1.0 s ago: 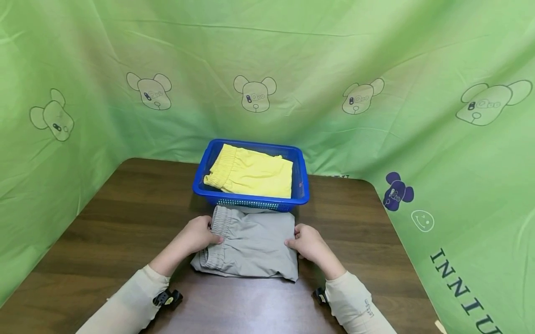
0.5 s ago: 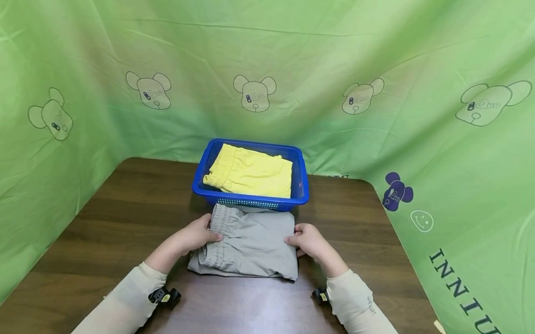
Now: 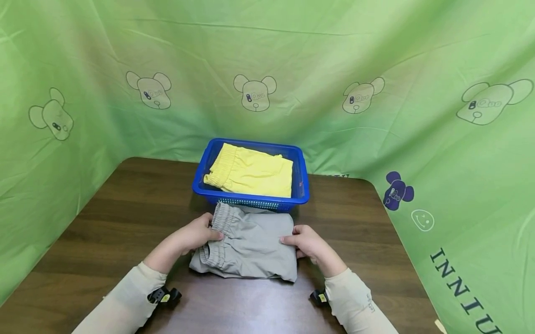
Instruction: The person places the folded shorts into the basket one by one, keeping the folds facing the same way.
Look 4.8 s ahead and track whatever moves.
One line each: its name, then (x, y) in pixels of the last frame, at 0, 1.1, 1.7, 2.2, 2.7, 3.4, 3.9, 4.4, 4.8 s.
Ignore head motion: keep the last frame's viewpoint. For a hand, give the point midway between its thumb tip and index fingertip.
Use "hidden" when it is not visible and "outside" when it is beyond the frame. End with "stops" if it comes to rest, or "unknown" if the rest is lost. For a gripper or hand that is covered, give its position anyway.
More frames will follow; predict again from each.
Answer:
folded gray shorts: (250, 241) (250, 240) (251, 241) (252, 240) (253, 238) (251, 231) (251, 215) (253, 195) (254, 181)
left hand: (224, 232) (227, 225) (225, 228) (224, 227) (224, 225) (218, 218) (218, 200) (221, 180) (222, 168)
right hand: (287, 241) (285, 236) (289, 234) (293, 236) (297, 235) (298, 225) (301, 209) (303, 189) (304, 176)

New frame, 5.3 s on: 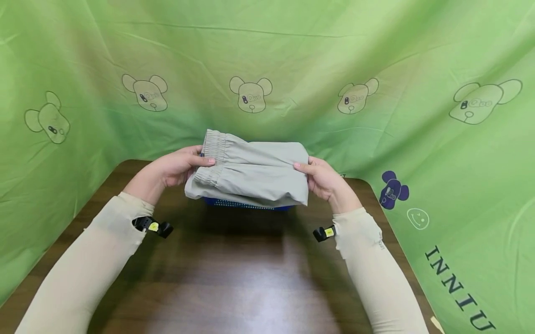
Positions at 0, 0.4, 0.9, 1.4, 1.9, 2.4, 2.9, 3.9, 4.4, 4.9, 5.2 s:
folded gray shorts: (251, 169) (251, 158) (251, 153) (252, 154) (253, 157) (251, 160) (251, 164) (248, 168) stops
left hand: (220, 156) (220, 146) (221, 142) (224, 143) (226, 147) (224, 149) (224, 153) (219, 155) stops
right hand: (300, 163) (297, 153) (295, 148) (294, 149) (293, 152) (291, 156) (289, 161) (288, 167) (290, 167) (291, 170) (292, 173)

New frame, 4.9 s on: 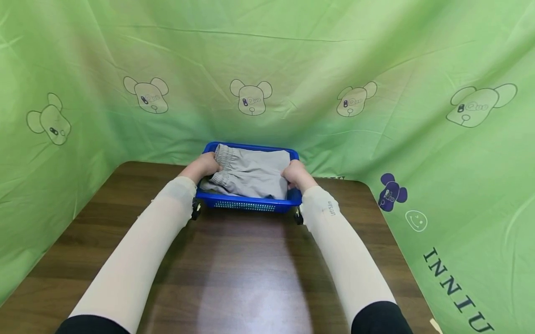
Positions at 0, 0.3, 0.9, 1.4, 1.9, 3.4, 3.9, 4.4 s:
left hand: (222, 160) (222, 160) (222, 165) (217, 162) (215, 165) (207, 172) (210, 178) (211, 184)
right hand: (291, 172) (292, 174) (294, 171) (294, 170) (294, 167) (284, 177) (283, 181) (286, 185)

